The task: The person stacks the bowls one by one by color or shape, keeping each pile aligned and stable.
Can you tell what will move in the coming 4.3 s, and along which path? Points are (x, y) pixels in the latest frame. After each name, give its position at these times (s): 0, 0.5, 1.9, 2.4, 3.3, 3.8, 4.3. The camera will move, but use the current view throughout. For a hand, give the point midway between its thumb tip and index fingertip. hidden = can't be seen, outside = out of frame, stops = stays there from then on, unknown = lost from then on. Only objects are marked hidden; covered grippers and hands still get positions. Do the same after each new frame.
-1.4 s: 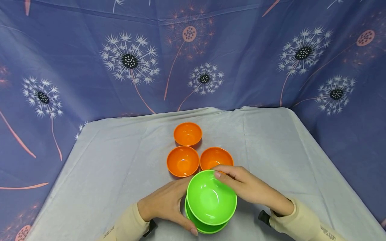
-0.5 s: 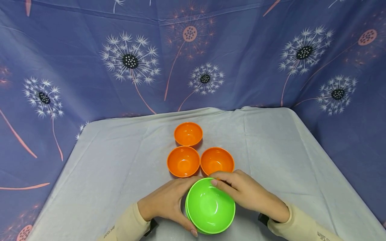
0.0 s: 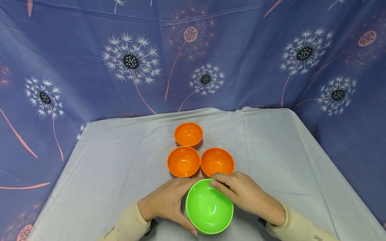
right hand: (212, 187) (212, 188) (226, 147) (230, 147) (224, 154) (225, 155) (226, 156)

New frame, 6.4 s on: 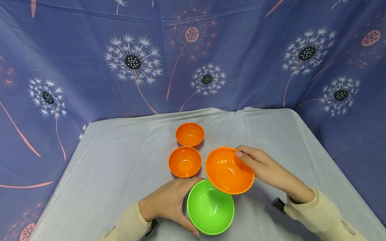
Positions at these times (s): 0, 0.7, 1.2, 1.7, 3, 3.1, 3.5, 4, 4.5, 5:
orange plastic bowl: (230, 171) (225, 187) (219, 197) (217, 198) (215, 204) (214, 205) stops
right hand: (238, 158) (232, 170) (225, 178) (224, 179) (221, 184) (220, 185) (219, 187) (218, 187) (217, 198) (219, 211)

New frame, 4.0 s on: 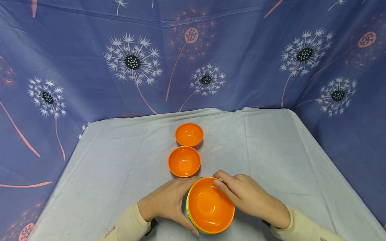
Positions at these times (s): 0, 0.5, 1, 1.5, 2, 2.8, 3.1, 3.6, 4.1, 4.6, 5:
right hand: (217, 186) (216, 197) (218, 210) stops

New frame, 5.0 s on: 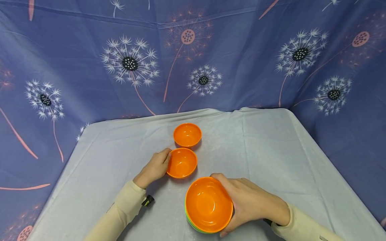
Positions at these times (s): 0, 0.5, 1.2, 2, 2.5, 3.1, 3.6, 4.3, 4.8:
orange plastic bowl: (181, 163) (180, 161) (180, 161) (186, 168) (191, 175) (199, 187) (206, 197) (210, 202) (210, 202)
left hand: (176, 155) (173, 153) (175, 151) (178, 155) (183, 159) (192, 168) (199, 176) (205, 181) (205, 181)

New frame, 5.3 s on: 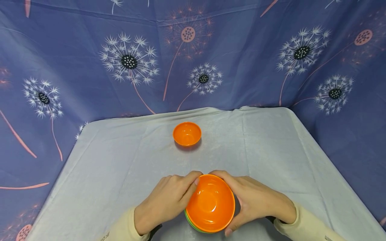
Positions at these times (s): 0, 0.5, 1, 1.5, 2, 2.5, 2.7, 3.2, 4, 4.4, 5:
orange plastic bowl: (188, 135) (188, 135) (188, 135) (188, 135) (188, 135) (188, 135) (188, 135) (188, 135) (186, 134) (187, 134) (199, 132)
left hand: (206, 184) (208, 211) (208, 210) (207, 210) stops
right hand: (219, 206) (219, 208) (219, 208) (219, 208) (226, 185) (215, 128) (212, 125) (203, 124) (198, 128) (200, 127) (211, 125)

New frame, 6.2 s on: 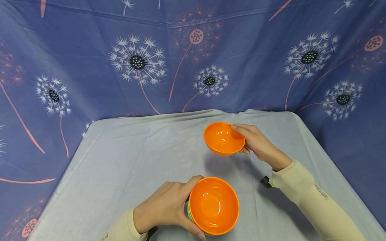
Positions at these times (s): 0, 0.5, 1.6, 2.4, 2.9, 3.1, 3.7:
orange plastic bowl: (224, 139) (228, 141) (229, 149) (227, 166) (226, 177) (224, 180) (223, 188)
right hand: (233, 129) (237, 132) (239, 138) (236, 150) (233, 158) (231, 161) (228, 167)

